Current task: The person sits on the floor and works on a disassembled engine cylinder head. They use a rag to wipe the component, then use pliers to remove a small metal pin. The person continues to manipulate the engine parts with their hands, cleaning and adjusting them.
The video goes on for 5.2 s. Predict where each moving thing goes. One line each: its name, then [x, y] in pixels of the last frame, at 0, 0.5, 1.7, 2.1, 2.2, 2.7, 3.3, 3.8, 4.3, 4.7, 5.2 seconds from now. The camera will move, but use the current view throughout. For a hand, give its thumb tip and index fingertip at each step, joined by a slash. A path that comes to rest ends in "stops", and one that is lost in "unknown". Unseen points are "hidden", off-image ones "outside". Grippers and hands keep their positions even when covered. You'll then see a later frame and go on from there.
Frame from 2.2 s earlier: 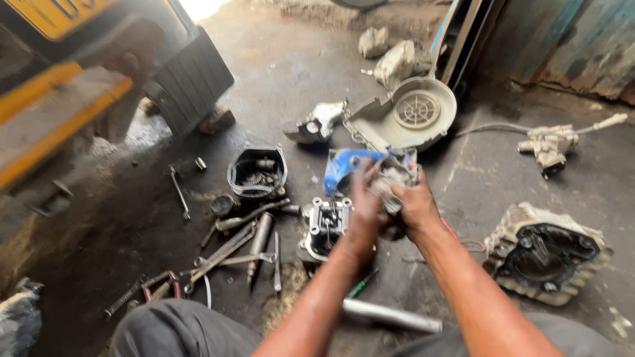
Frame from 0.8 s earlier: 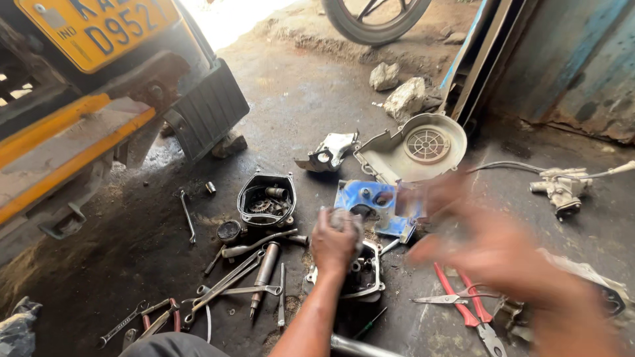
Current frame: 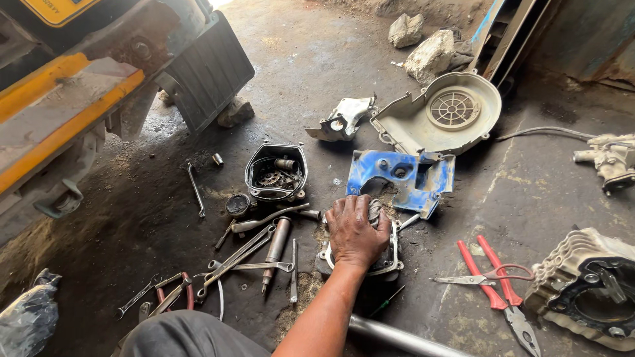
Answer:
dirty grey rag: [374, 211] [374, 210] [348, 214] [350, 214] [350, 215] [358, 222] [355, 223] [354, 222] [354, 224] [354, 225] [342, 224]
left hand: [385, 213]/[368, 200] [385, 212]/[366, 197] [345, 206]/[335, 201] [346, 202]/[325, 198] [345, 201]/[326, 200] [350, 207]/[330, 206] [347, 206]/[327, 205] [347, 206]/[327, 207] [346, 207]/[329, 208] [346, 208]/[329, 210] [321, 211]/[323, 214]
right hand: [455, 193]/[474, 149] [471, 192]/[484, 153] [414, 207]/[402, 213] [397, 212]/[390, 225] [411, 204]/[398, 219] [402, 230]/[401, 235] [381, 236]/[381, 227] [384, 236]/[383, 232] [384, 239]/[382, 228] [381, 232]/[382, 231] [382, 228]/[383, 232]

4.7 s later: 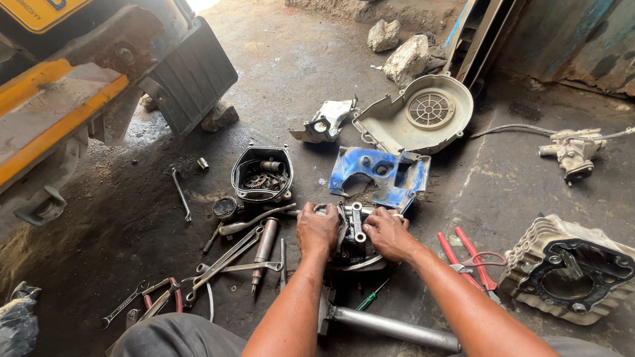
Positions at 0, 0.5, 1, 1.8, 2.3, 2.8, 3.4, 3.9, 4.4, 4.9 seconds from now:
dirty grey rag: [338, 220] [327, 220] [321, 216] [295, 213] [298, 213] [296, 214] hidden hidden hidden hidden
left hand: [330, 204]/[313, 207] [306, 208]/[308, 212] [304, 212]/[293, 205] [281, 218]/[281, 207] [337, 200]/[330, 198] stops
right hand: [364, 226]/[365, 225] [365, 222]/[366, 226] [345, 228]/[355, 203] [349, 217]/[346, 211] [348, 225]/[353, 205] [346, 226]/[346, 218] [358, 233]/[341, 219] stops

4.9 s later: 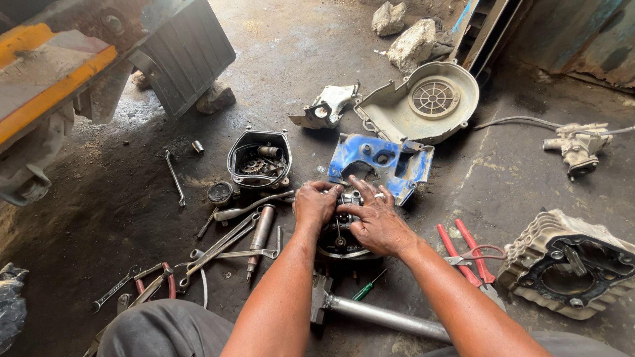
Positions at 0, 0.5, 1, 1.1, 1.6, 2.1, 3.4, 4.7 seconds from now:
right hand: [357, 224]/[340, 210] [358, 225]/[340, 207] [356, 223]/[355, 180] [353, 226]/[360, 179] [357, 227]/[358, 190] [357, 226]/[358, 190] [359, 230]/[355, 198] [391, 223]/[392, 217]

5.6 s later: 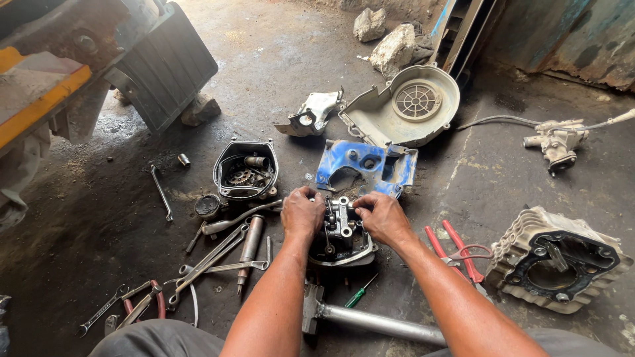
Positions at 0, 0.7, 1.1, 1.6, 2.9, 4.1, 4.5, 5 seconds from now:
right hand: [356, 209]/[354, 206] [355, 208]/[350, 208] [355, 205]/[350, 209] [356, 209]/[355, 210] [359, 202]/[362, 215] [357, 207]/[356, 216] [357, 200]/[366, 216] [358, 201]/[361, 214]

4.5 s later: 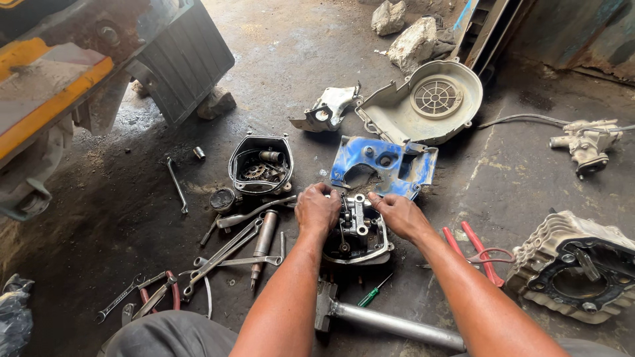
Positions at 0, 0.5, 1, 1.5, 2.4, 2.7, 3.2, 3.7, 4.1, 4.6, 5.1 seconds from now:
red-handled pliers: [478, 256] [478, 256] [478, 256] [478, 256] [478, 256] [478, 256] [491, 263] [453, 249] [415, 306] [423, 202] [418, 275]
right hand: [375, 198]/[383, 214] [376, 199]/[379, 212] [373, 200]/[375, 211] [372, 202]/[378, 209] [411, 215]/[426, 204] [443, 251]/[465, 206] [463, 220]/[470, 205] [443, 196]/[445, 190] [404, 271]/[406, 267] [485, 181]/[480, 183] [389, 249]/[398, 255]

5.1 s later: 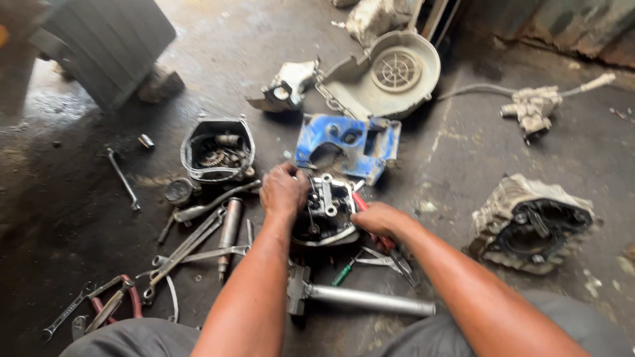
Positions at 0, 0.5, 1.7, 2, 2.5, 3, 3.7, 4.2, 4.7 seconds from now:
red-handled pliers: [385, 241] [408, 233] [318, 136] [337, 133] [304, 126] [323, 121] [340, 124] [329, 120] [303, 102]
left hand: [300, 172]/[295, 173] [293, 160]/[290, 160] [338, 189]/[342, 168] [333, 188]/[335, 181] [338, 187]/[341, 176] [338, 185]/[342, 179] [340, 187]/[344, 178] [338, 186]/[341, 178] [341, 182]/[344, 174]
right hand: [358, 222]/[367, 226] [381, 191]/[391, 207] [366, 133]/[362, 131] [354, 118]/[350, 119] [361, 135]/[361, 139] [362, 125]/[355, 113] [352, 113]/[347, 106] [342, 109]/[334, 106] [350, 130]/[352, 121]

